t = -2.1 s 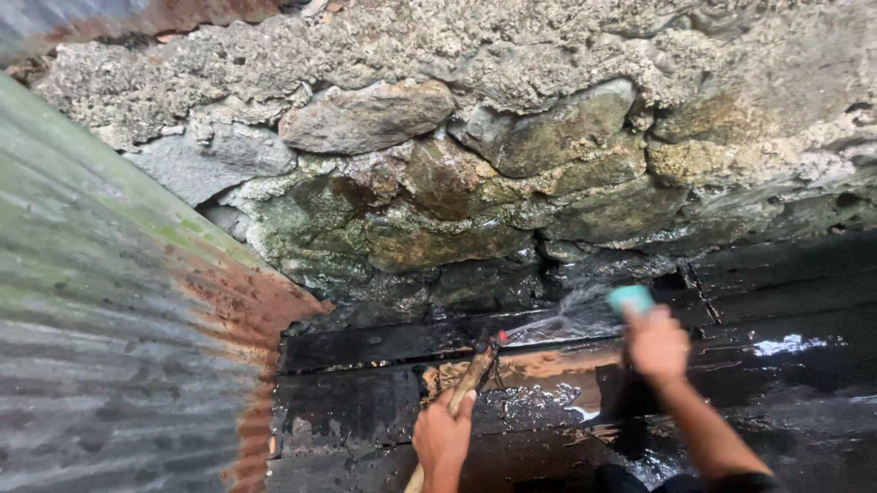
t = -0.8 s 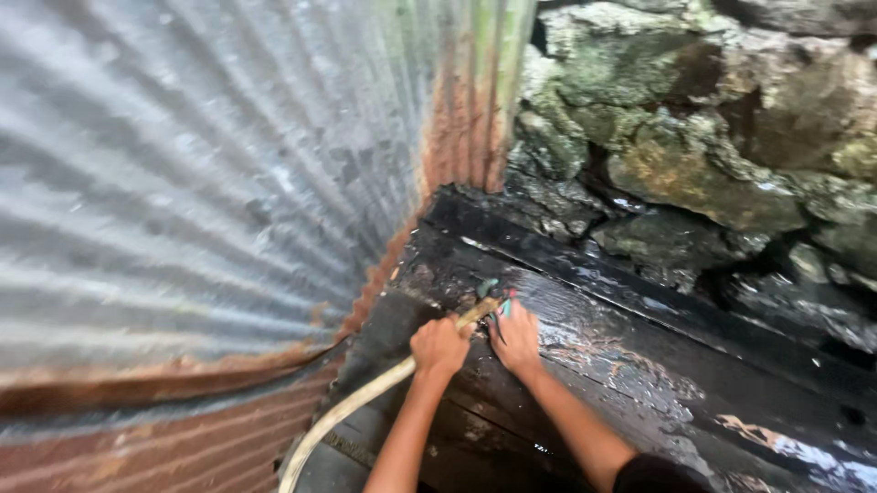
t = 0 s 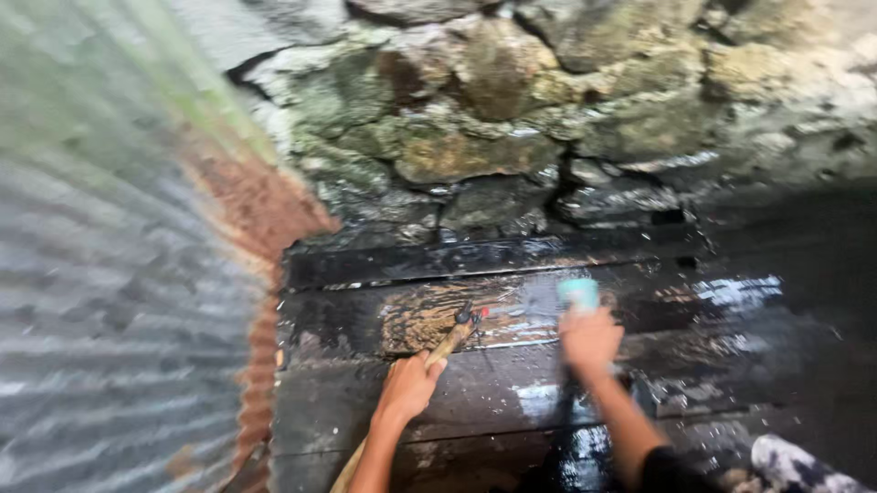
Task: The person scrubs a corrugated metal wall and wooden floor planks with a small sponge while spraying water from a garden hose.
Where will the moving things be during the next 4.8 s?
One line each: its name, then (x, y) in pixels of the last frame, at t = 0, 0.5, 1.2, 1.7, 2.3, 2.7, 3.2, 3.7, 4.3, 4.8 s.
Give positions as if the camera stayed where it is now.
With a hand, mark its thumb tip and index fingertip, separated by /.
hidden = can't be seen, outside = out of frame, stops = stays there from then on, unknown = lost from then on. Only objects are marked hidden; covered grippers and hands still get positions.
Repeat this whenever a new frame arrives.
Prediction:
teal scrub brush with green bristles: (578, 296) (568, 334) (634, 355) (625, 387) (753, 430) outside (703, 379) (564, 311) (660, 269) (538, 286)
beige garden hose with red-tipped nozzle: (449, 344) (531, 337) (594, 338) (627, 362) (674, 384) (692, 395) (605, 348) (531, 308) (476, 296) (383, 322)
left hand: (442, 360)/(431, 362) (525, 350)/(513, 349) (587, 352)/(573, 343) (621, 373)/(602, 360) (672, 396)/(650, 389) (691, 407)/(673, 392) (606, 358)/(579, 360) (529, 323)/(512, 324) (475, 308)/(460, 315) (383, 337)/(371, 343)
right hand: (565, 319)/(582, 321) (560, 352)/(569, 332) (631, 367)/(648, 369) (620, 410)/(623, 386) (726, 443)/(754, 428) (871, 452)/outside (696, 395)/(714, 402) (564, 321)/(572, 324) (642, 290)/(657, 268) (543, 313)/(533, 282)

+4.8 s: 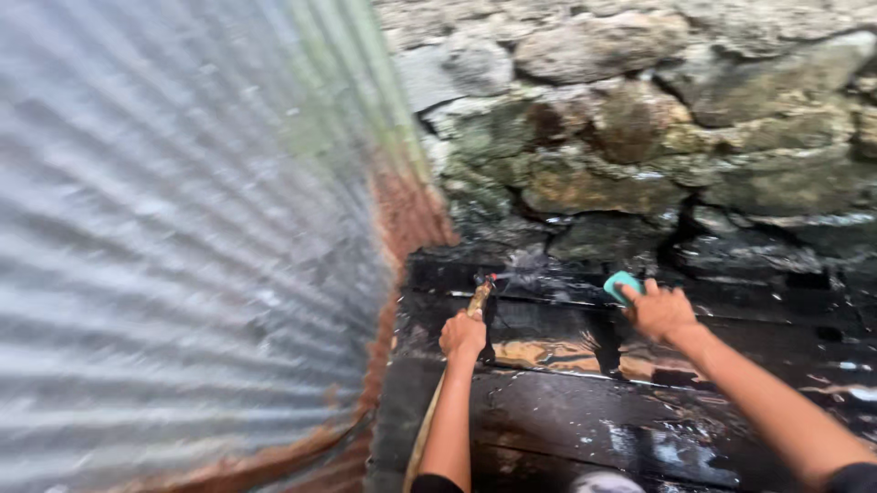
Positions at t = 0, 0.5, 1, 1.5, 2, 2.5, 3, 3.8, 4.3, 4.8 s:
teal scrub brush with green bristles: (622, 288) (559, 297) (462, 283) (446, 272) (425, 202) (441, 218) (449, 203) (418, 138) (425, 131) (431, 170)
beige garden hose with red-tipped nozzle: (478, 300) (438, 342) (418, 330) (402, 303) (407, 295) (404, 297) (409, 289) (389, 290) (400, 300) (395, 294)
left hand: (478, 310)/(466, 317) (440, 348)/(431, 362) (417, 326)/(412, 349) (411, 313)/(416, 328) (414, 307)/(415, 318) (410, 310)/(406, 320) (415, 303)/(411, 310) (396, 301)/(390, 303) (407, 314)/(402, 314) (402, 306)/(396, 306)
right hand: (625, 312)/(618, 284) (568, 316)/(553, 288) (456, 298)/(461, 278) (437, 271)/(449, 251) (451, 211)/(420, 207) (463, 234)/(439, 222) (479, 207)/(446, 202) (448, 158)/(416, 140) (447, 157)/(427, 140) (449, 187)/(428, 165)

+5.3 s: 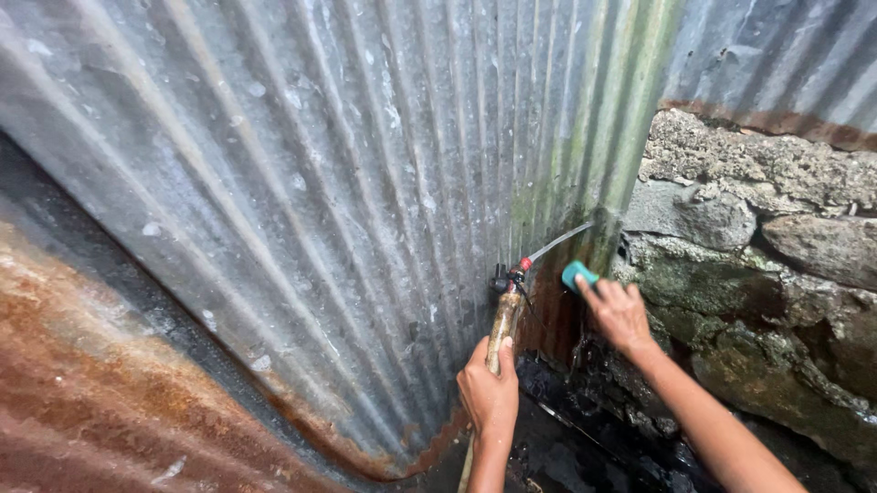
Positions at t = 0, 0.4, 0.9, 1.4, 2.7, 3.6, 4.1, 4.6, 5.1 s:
teal scrub brush with green bristles: (580, 278) (584, 259) (614, 191) (627, 194) (557, 304) (574, 286) (617, 279) (583, 275) (589, 200)
beige garden hose with red-tipped nozzle: (504, 325) (496, 331) (505, 336) (496, 334) (526, 351) (500, 354) (504, 352) (494, 354) (491, 353)
left hand: (505, 338)/(498, 339) (498, 346)/(487, 343) (506, 355)/(495, 350) (498, 350)/(488, 347) (531, 369)/(513, 362) (502, 372)/(487, 365) (505, 371)/(492, 364) (497, 368)/(487, 363) (494, 368)/(486, 365)
right hand: (603, 294)/(579, 274) (604, 281)/(582, 258) (629, 219)/(621, 194) (627, 215)/(630, 187) (568, 309)/(549, 286) (601, 303)/(578, 281) (641, 304)/(619, 271) (605, 284)/(581, 264) (598, 223)/(602, 193)

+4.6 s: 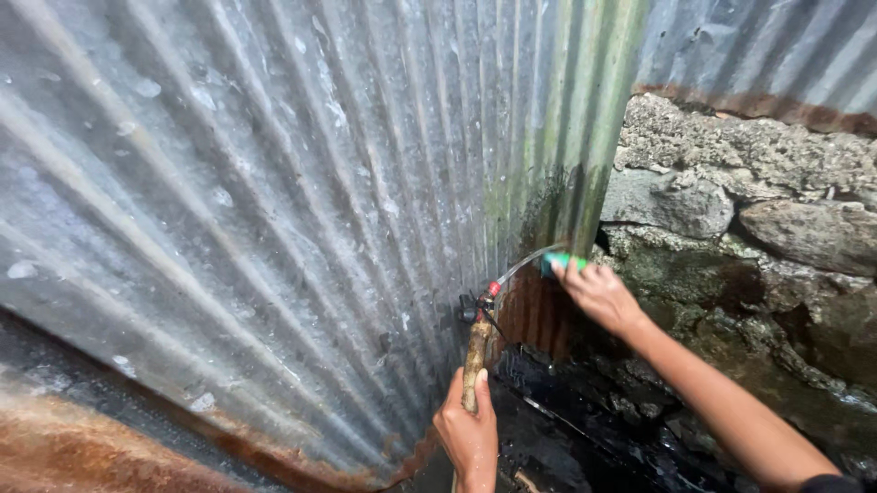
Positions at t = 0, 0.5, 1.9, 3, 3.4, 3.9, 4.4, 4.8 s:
teal scrub brush with green bristles: (562, 264) (565, 189) (515, 280) (517, 260) (520, 166) (508, 210) (496, 252) (497, 290)
beige garden hose with red-tipped nozzle: (476, 355) (473, 354) (456, 350) (450, 355) (447, 354) (440, 363) stops
left hand: (479, 370)/(469, 364) (476, 370)/(468, 366) (467, 372)/(465, 378) (461, 370)/(449, 376) (456, 369)/(444, 374) (449, 376)/(434, 380) stops
right hand: (584, 272)/(559, 254) (575, 212)/(578, 182) (517, 295)/(499, 269) (500, 278)/(515, 248) (504, 195)/(531, 165) (495, 231)/(518, 201) (486, 270)/(502, 239) (490, 309)/(498, 276)

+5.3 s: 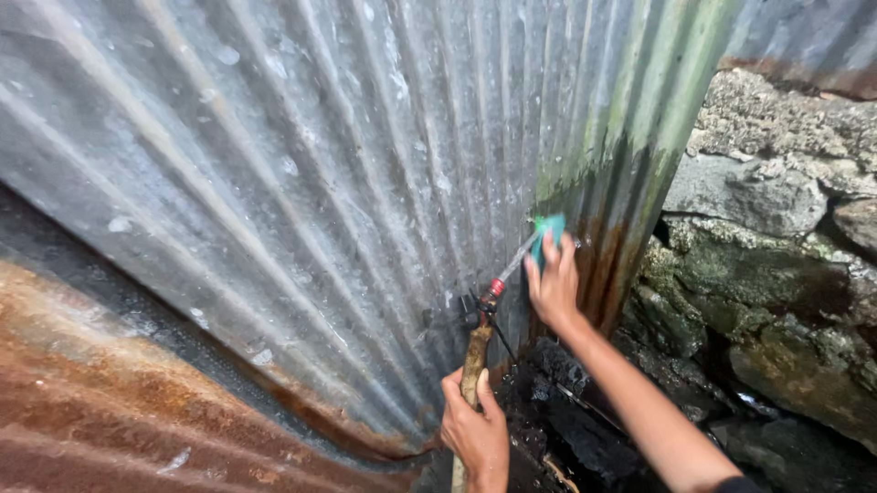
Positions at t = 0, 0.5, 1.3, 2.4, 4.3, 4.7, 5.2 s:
teal scrub brush with green bristles: (547, 240) (561, 279) (603, 306) (604, 305) (534, 340) (554, 280) (547, 276)
beige garden hose with red-tipped nozzle: (476, 359) (497, 363) (536, 355) (577, 364) (585, 385) (581, 371) (584, 385)
left hand: (480, 372)/(463, 371) (505, 377)/(485, 375) (547, 365)/(542, 372) (565, 356)/(571, 409) (574, 382)/(576, 434) (568, 370)/(570, 425) (567, 380)/(572, 440)
right hand: (528, 260)/(548, 233) (554, 288)/(580, 253) (610, 297)/(624, 279) (601, 317)/(627, 283) (525, 345)/(543, 318) (532, 313)/(557, 293) (533, 295)/(556, 275)

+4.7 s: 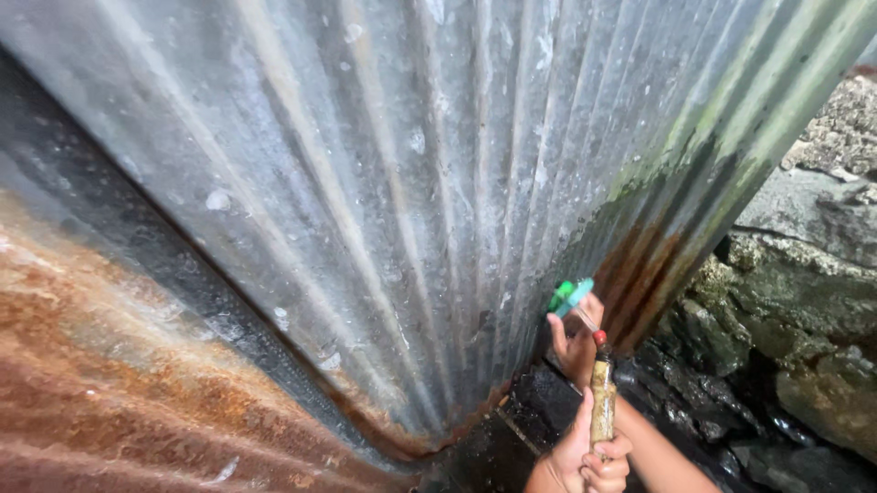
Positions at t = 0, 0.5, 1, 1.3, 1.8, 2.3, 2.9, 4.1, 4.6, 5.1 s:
teal scrub brush with green bristles: (570, 297) (565, 295) (556, 312) (559, 273) (538, 245) (531, 295) (525, 326) (525, 336) (516, 333) (539, 315)
beige garden hose with red-tipped nozzle: (602, 398) (608, 416) (574, 394) (586, 397) (580, 390) (561, 399) (568, 403) (562, 399) (537, 392) (549, 392)
left hand: (587, 396)/(590, 458) (589, 410)/(595, 476) (558, 386)/(564, 452) (570, 394)/(572, 458) (561, 386)/(566, 452) (544, 391)/(553, 459) (551, 390)/(560, 459) (543, 387)/(558, 455) (519, 387)/(537, 451) (533, 390)/(572, 425)
right hand: (546, 333)/(573, 312) (549, 315)/(576, 294) (541, 329)/(560, 305) (549, 304)/(567, 281) (523, 285)/(546, 261) (519, 318)/(542, 296) (510, 345)/(527, 319) (523, 356)/(538, 327) (511, 356)/(522, 326) (534, 341)/(558, 307)

